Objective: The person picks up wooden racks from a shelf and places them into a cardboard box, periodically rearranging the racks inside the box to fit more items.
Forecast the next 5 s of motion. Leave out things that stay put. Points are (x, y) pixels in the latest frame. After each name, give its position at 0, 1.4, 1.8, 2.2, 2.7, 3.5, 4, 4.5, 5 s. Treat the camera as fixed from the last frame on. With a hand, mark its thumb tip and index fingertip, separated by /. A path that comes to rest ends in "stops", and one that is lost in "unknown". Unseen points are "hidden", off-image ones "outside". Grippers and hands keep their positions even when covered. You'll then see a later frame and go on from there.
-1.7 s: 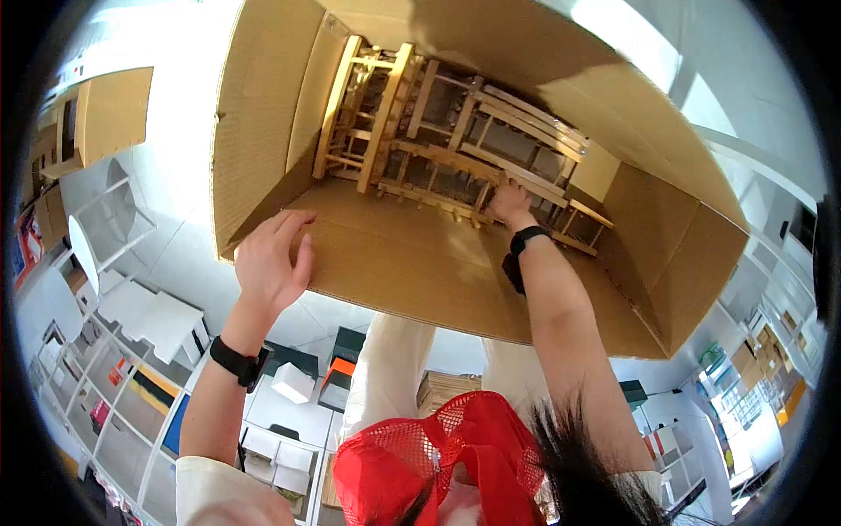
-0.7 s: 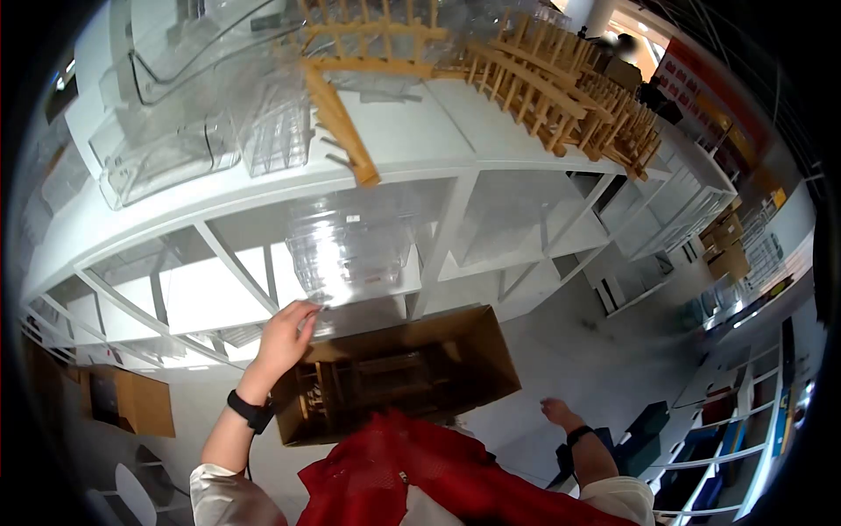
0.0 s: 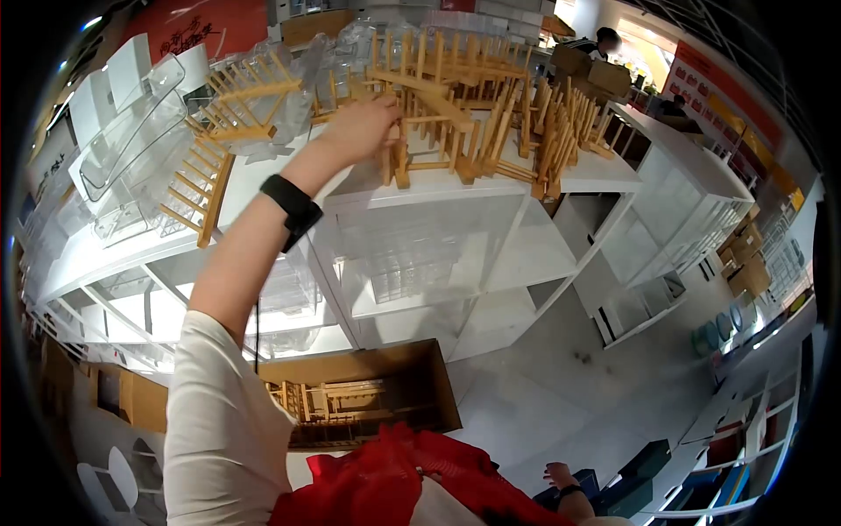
curved wooden peg rack: (423, 105) (234, 266) (254, 415) (282, 399) (323, 425) (327, 425) (334, 436) (342, 434) (342, 434)
left hand: (396, 133)/(396, 116) (158, 357)/(174, 343) (220, 432)/(220, 423) (204, 391)/(201, 368) (245, 491)/(243, 482) (255, 486)/(254, 477) (257, 490)/(257, 481) (242, 455)/(242, 445) (205, 424)/(205, 412)
right hand: (542, 479)/(541, 474) (421, 237)/(397, 228) (291, 385)/(268, 364) (290, 415)/(297, 410) (324, 436)/(327, 437) (328, 437)/(331, 437) (336, 445)/(337, 446) (341, 421)/(345, 419) (329, 390)/(332, 386)

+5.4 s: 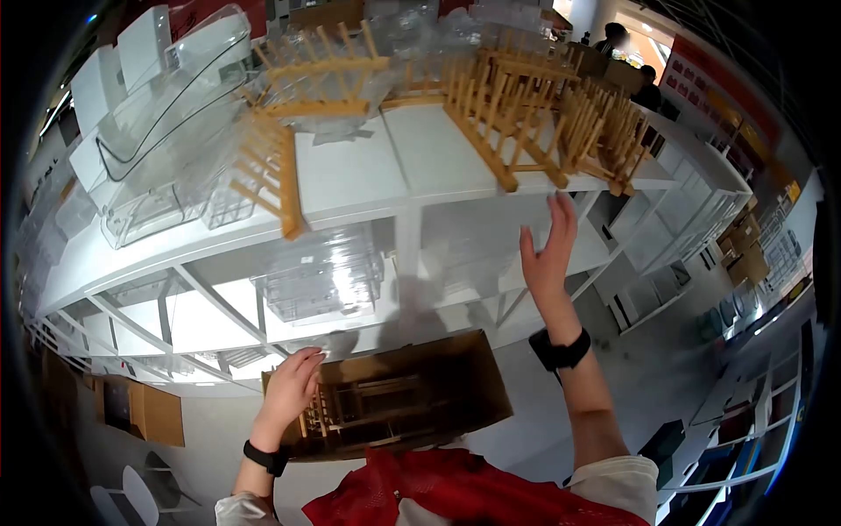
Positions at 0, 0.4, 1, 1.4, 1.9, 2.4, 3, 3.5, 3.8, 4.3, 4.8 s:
long wooden peg rack: (506, 134) (513, 135) (528, 187) (466, 219) (426, 286) (333, 412) (339, 408) (352, 426) (361, 431) stops
small wooden peg rack: hidden (645, 147) (645, 147) (645, 147) (558, 125) (575, 329) (467, 374) (435, 371) (444, 382) (442, 390) (444, 390)
left hand: (315, 376)/(321, 359) (464, 324)/(472, 304) (502, 192)/(547, 191) (505, 227)/(513, 188) (438, 299)/(443, 279) (319, 440)/(313, 426) (332, 420)/(337, 417) (352, 437)/(355, 433) (366, 437)/(365, 436) (366, 431)/(370, 428) (361, 428)/(365, 426)
right hand: (530, 227)/(549, 199) (565, 178)/(564, 159) (632, 230)/(636, 213) (585, 233)/(598, 195) (532, 147)/(532, 140) (592, 304)/(592, 299) (491, 390)/(493, 382) (431, 381)/(435, 382) (441, 392)/(446, 388) (434, 411)/(439, 405) (439, 389)/(441, 384)

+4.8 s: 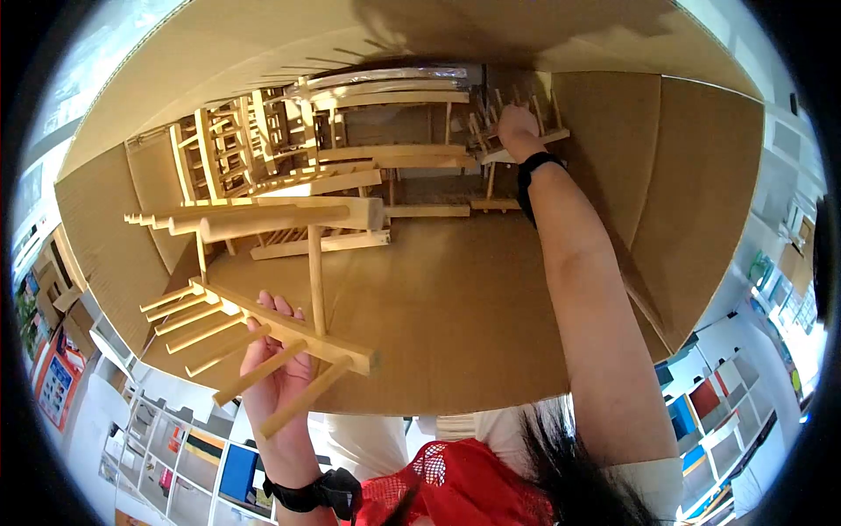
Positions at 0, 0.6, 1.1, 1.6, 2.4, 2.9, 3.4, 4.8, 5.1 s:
long wooden peg rack: (263, 276) (266, 273) (312, 244) (302, 204) (346, 118) (366, 124) (366, 124) hidden hidden
small wooden peg rack: (515, 129) (510, 128) (508, 111) (508, 111) (508, 111) (508, 111) hidden hidden hidden
left hand: (246, 324)/(263, 298) (246, 322)/(264, 296) (252, 340)/(262, 321) (240, 305)/(234, 284) (136, 279)/(149, 251) (125, 307)/(141, 279) (139, 494)/(132, 466) unknown
right hand: (504, 123)/(510, 112) (488, 152)/(507, 152) (410, 198)/(375, 250) (281, 381)/(275, 296) (321, 158)/(334, 149) (350, 167)/(357, 153) (587, 316)/(585, 297) (771, 430)/(772, 415) unknown

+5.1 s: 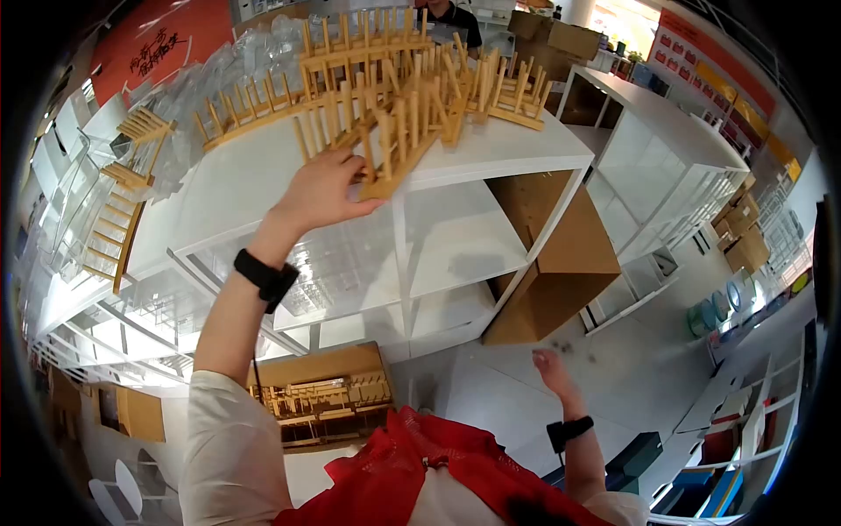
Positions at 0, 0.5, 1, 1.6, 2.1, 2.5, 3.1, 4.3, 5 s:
short wooden peg rack: (344, 131) (249, 147) (254, 137) (230, 24) (166, 222) (245, 420) (263, 391) (277, 398) (353, 389)
arched wooden peg rack: (418, 108) (354, 113) (350, 106) stops
long curved wooden peg rack: (384, 151) (275, 154) (264, 163) stops
left hand: (368, 203)/(361, 168) (199, 213)/(188, 187) (276, 161)/(277, 148) (241, 37)/(235, 16) (163, 313)/(171, 280) (294, 450)/(284, 441) (257, 434)/(251, 425) (237, 433)/(235, 428) (235, 438)/(236, 437)
right hand: (535, 359)/(536, 353) (511, 271)/(509, 247) (402, 180)/(409, 155) (406, 174)/(407, 151) (363, 279)/(355, 221) (305, 437)/(273, 394) (276, 407)/(276, 401) (289, 408)/(283, 403) (366, 397)/(366, 394)

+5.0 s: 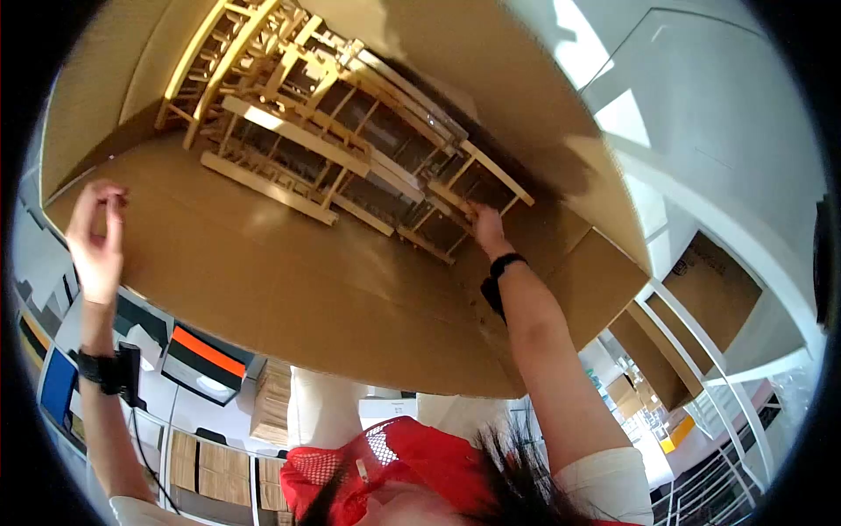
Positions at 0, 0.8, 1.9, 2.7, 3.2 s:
short wooden peg rack: (476, 188) (484, 207) hidden hidden hidden
left hand: (111, 200)/(115, 194) (190, 256)/(215, 219) unknown
right hand: (473, 215)/(470, 202) (501, 256)/(512, 237) unknown

